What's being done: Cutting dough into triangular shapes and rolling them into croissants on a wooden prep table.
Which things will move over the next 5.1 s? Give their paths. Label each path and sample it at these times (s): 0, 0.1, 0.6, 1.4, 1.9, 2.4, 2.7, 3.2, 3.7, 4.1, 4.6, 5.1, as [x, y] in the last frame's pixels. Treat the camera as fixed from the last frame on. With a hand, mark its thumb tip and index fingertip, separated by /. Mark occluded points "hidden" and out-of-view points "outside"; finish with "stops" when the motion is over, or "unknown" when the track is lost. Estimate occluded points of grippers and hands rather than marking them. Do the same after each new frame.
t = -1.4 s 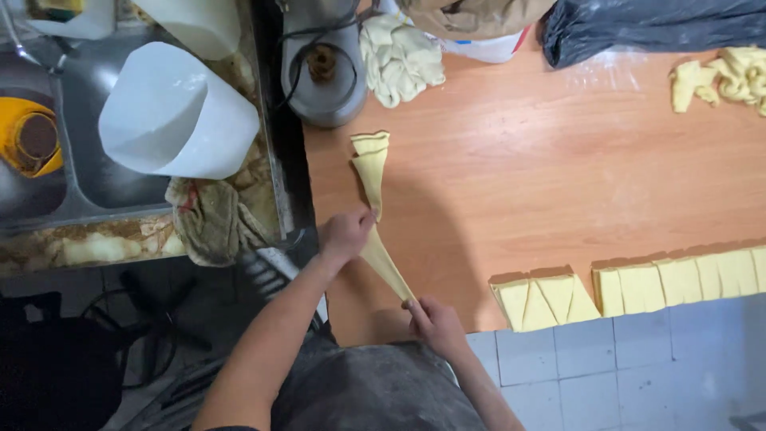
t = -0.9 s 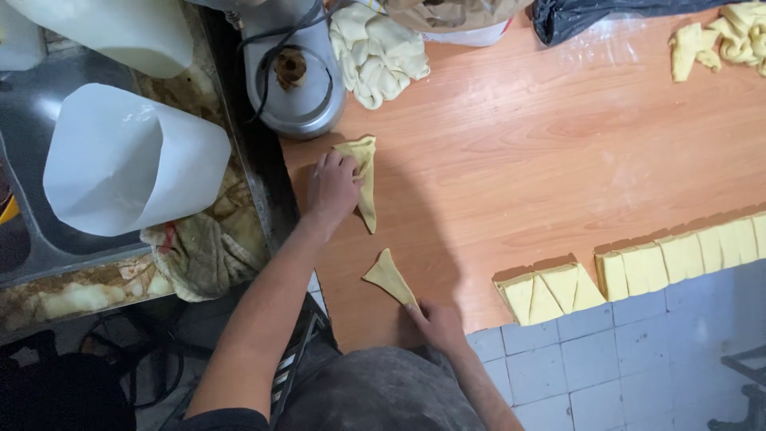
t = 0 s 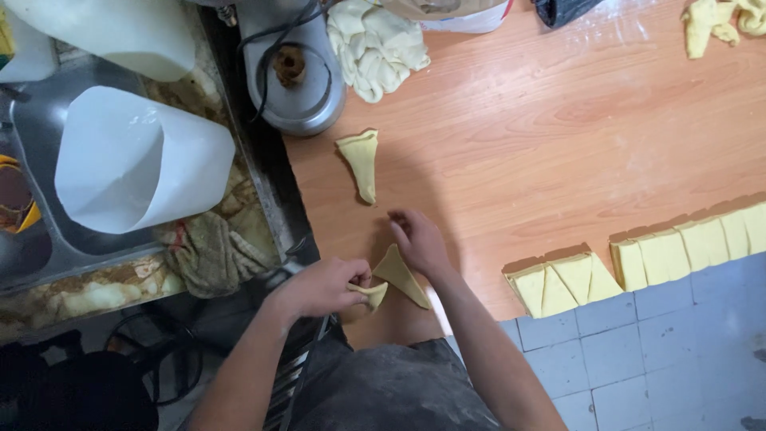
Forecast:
dough triangle: [400, 274] [400, 274] [400, 274] [400, 274] [400, 274] [400, 274] [400, 274] [405, 277] [430, 308] [371, 246] [363, 198] [360, 177]
dough triangle: [366, 297] [357, 305] [358, 293] [357, 289] [354, 271] [363, 184] [363, 184] [365, 173] [365, 173] [365, 173] hidden hidden
dough triangle: [361, 160] [361, 160] [354, 161] [357, 165] [355, 165] [365, 144] [365, 144] [365, 144] [365, 144] [365, 144] hidden hidden
left hand: [364, 297]/[360, 287] [361, 300]/[360, 290] [358, 302]/[352, 291] [356, 295]/[351, 285] [355, 277]/[348, 268] [360, 167]/[362, 155] [355, 160]/[360, 150] [399, 259]/[388, 249] [417, 291]/[422, 280] [366, 195]/[354, 208] [385, 160]/[363, 157] [399, 206]/[390, 200]
right hand: [392, 224]/[393, 213] [371, 210]/[382, 200] [355, 206]/[365, 204] [364, 211]/[374, 220] [363, 229]/[362, 211] [366, 215]/[364, 219] [368, 224]/[373, 235] [418, 299]/[428, 284] [427, 315]/[422, 312] [391, 282]/[391, 294] [372, 253]/[376, 263] [537, 305]/[529, 281]

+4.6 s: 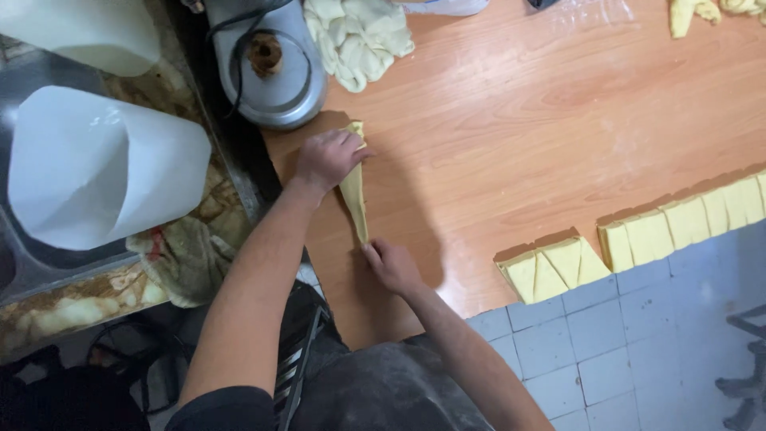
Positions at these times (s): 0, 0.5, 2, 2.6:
dough triangle: [352, 189] [348, 168] [348, 168] hidden
dough triangle: [519, 278] [517, 279] [406, 289] [346, 202]
left hand: [373, 150]/[350, 148] [391, 196]/[381, 191] [410, 264]/[397, 277] [365, 165]/[340, 160]
right hand: [365, 245]/[369, 254] [530, 285]/[522, 262] [442, 338]/[447, 346] [354, 256]/[353, 265]

